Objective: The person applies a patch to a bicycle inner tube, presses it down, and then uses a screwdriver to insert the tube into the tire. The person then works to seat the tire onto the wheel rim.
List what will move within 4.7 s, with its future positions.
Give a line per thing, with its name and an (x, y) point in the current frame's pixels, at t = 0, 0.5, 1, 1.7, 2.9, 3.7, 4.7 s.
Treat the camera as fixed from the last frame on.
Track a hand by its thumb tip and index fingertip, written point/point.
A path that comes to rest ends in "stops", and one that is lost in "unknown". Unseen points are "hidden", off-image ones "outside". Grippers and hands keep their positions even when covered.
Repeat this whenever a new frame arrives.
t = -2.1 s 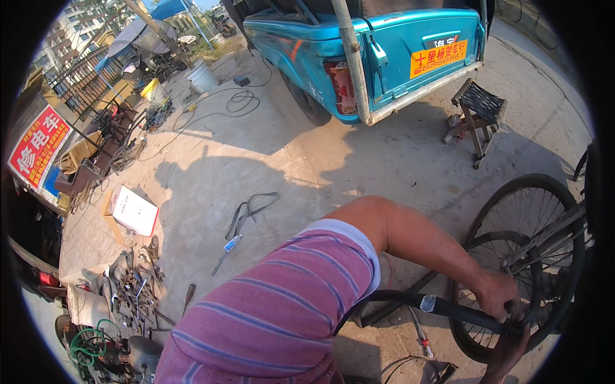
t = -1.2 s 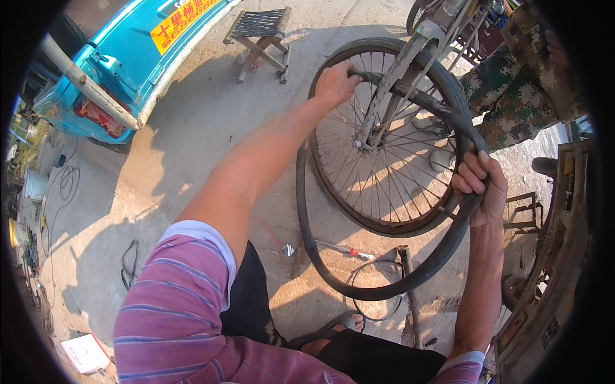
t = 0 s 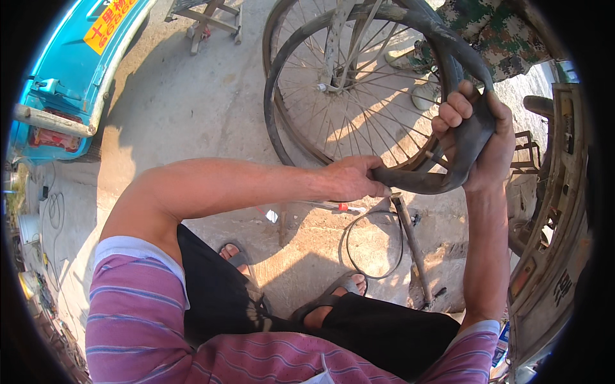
black rubber inner tube: (471, 139) (405, 153) (394, 148) (376, 142) (393, 93) (419, 48) (394, 34)
blue-handled screwdriver: (208, 196) (208, 196) (208, 196) (208, 196) (220, 144) (327, 203) (331, 102)
left hand: (385, 194)/(380, 185) (377, 135)/(359, 124) (378, 131)/(369, 144) (366, 135)/(376, 106) (212, 145)/(229, 130) (327, 239)/(332, 210) (342, 104)/(342, 104)
right hand: (485, 92)/(460, 86) (403, 137)/(388, 148) (399, 123)/(384, 151) (372, 121)/(368, 140) (392, 101)/(365, 95) (429, 12)/(394, 9) (435, 15)/(382, 3)

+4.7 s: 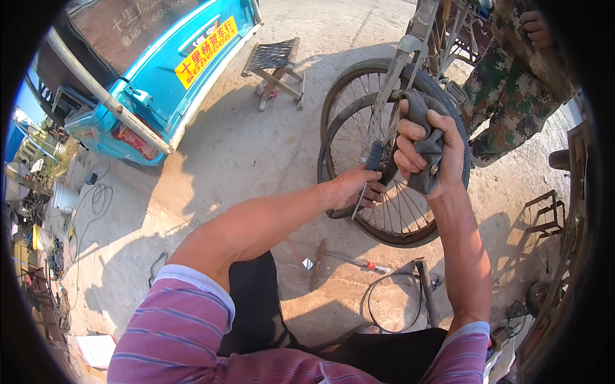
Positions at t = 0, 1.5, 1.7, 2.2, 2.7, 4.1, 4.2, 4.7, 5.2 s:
black rubber inner tube: (415, 120) (397, 127) (398, 128) (396, 125) (402, 113) stops
blue-handled screwdriver: (369, 173) (368, 111) (330, 78) (338, 86) (315, 153) (322, 157) (322, 159) (324, 168) (330, 170)
left hand: (378, 175)/(378, 175) (368, 119)/(367, 115) (330, 73)/(343, 64) (368, 105)/(375, 113) (389, 164)/(392, 158) (392, 172)/(391, 169) (393, 172)/(392, 171) (394, 176)/(394, 175) (398, 179)/(396, 178)
right hand: (434, 109)/(399, 103) (396, 134)/(384, 151) (396, 134)/(383, 154) (401, 129)/(381, 151) (402, 120)/(386, 140) (398, 121)/(376, 126) (398, 121)/(377, 127) (399, 125)/(390, 139) (397, 124)/(393, 141)

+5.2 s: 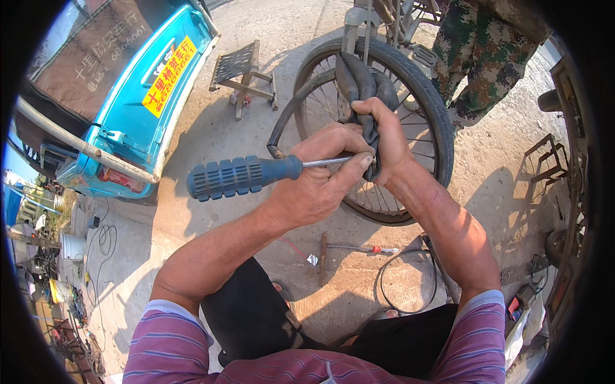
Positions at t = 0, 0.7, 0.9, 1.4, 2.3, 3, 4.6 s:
black rubber inner tube: (359, 88) (357, 89) (357, 90) (382, 75) (364, 118) (352, 110) (353, 96)
blue-handled screwdriver: (282, 168) (288, 172) (289, 170) (297, 130) (344, 109) (256, 104) hidden
left hand: (365, 159)/(363, 159) (367, 163)/(367, 160) (364, 159)/(367, 157) (320, 146)/(336, 152) (347, 141)/(358, 147) (298, 99)/(324, 137) unknown
right hand: (357, 102)/(357, 121) (355, 103)/(350, 119) (359, 102)/(356, 119) (392, 77)/(381, 88) (356, 129)/(344, 149) (349, 121)/(340, 140) (353, 107)/(331, 126)

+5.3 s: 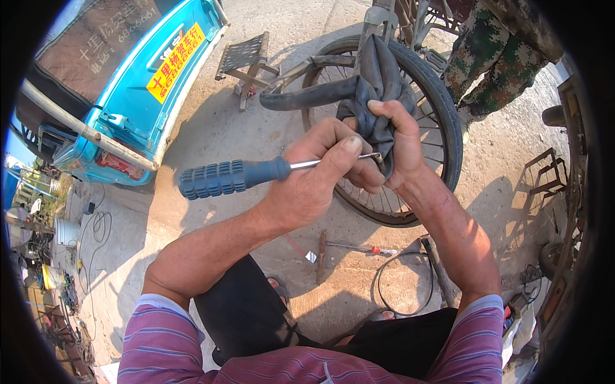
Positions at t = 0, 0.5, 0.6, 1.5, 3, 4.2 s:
black rubber inner tube: (373, 93) (373, 93) (374, 93) (381, 93) (366, 90) (385, 85)
blue-handled screwdriver: (275, 169) (276, 169) (276, 169) (296, 175) (333, 149) (254, 103)
left hand: (351, 139)/(357, 155) (350, 141)/(365, 152) (350, 141)/(365, 153) (364, 147)/(369, 156) (387, 149)/(388, 157) (277, 82)/(310, 92)
right hand: (376, 103)/(350, 123) (374, 103)/(351, 121) (375, 103)/(351, 120) (381, 105)/(363, 126) (386, 99)/(356, 114) (412, 93)/(379, 77)

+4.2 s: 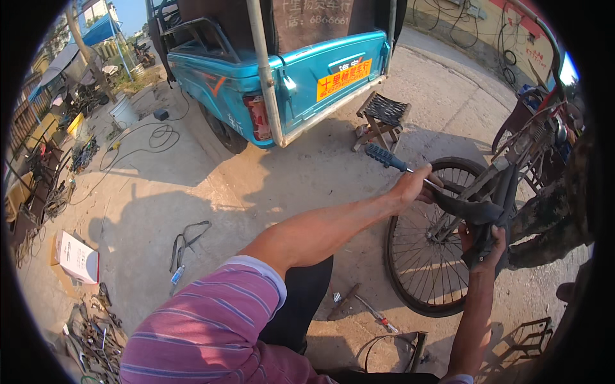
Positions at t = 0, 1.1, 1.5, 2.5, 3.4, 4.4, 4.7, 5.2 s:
black rubber inner tube: (483, 213) (485, 203) (484, 204) (483, 203) (484, 204) (485, 205) (483, 206) (465, 221)
blue-handled screwdriver: (402, 166) (415, 193) (420, 210) (417, 215) (414, 219) (416, 224) (416, 225) (421, 204)
left hand: (427, 166)/(438, 186) (454, 186)/(456, 209) (466, 218)/(462, 231) (464, 222)/(459, 232) (460, 229)/(457, 235) (461, 233)/(459, 238) (461, 234)/(458, 240) (468, 210)/(462, 217)
right hand: (495, 227)/(482, 206) (479, 214)/(466, 207) (477, 212)/(467, 208) (477, 209)/(464, 206) (479, 208)/(467, 208) (480, 211)/(467, 210) (479, 211)/(466, 211) (454, 231)/(448, 233)

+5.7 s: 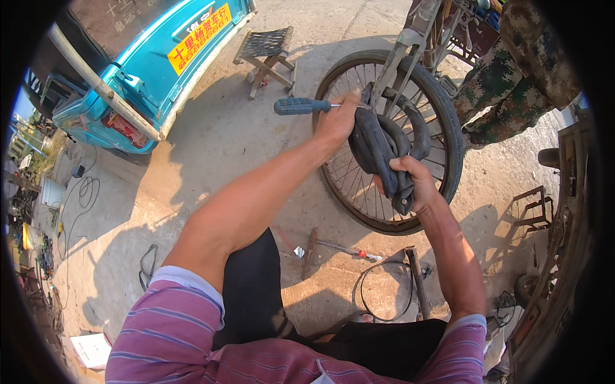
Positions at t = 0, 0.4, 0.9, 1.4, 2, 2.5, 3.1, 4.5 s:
black rubber inner tube: (382, 146) (377, 141) (383, 127) (378, 120) (388, 107) (388, 101) stops
blue-handled screwdriver: (321, 106) (320, 101) (339, 112) (314, 99) (307, 134) (307, 130) (308, 129) (311, 139)
left hand: (355, 92)/(362, 107) (356, 90)/(364, 105) (372, 103)/(373, 115) (352, 89)/(355, 99) (372, 131)/(371, 146) (367, 118)/(374, 138) (370, 118)/(374, 137) (376, 128)/(376, 145)
right hand: (395, 159)/(377, 165) (382, 155)/(372, 161) (381, 133)/(370, 143) (365, 126)/(359, 133) (376, 104)/(366, 117) (380, 100)/(368, 114) (380, 98)/(367, 112) (377, 101)/(372, 123)

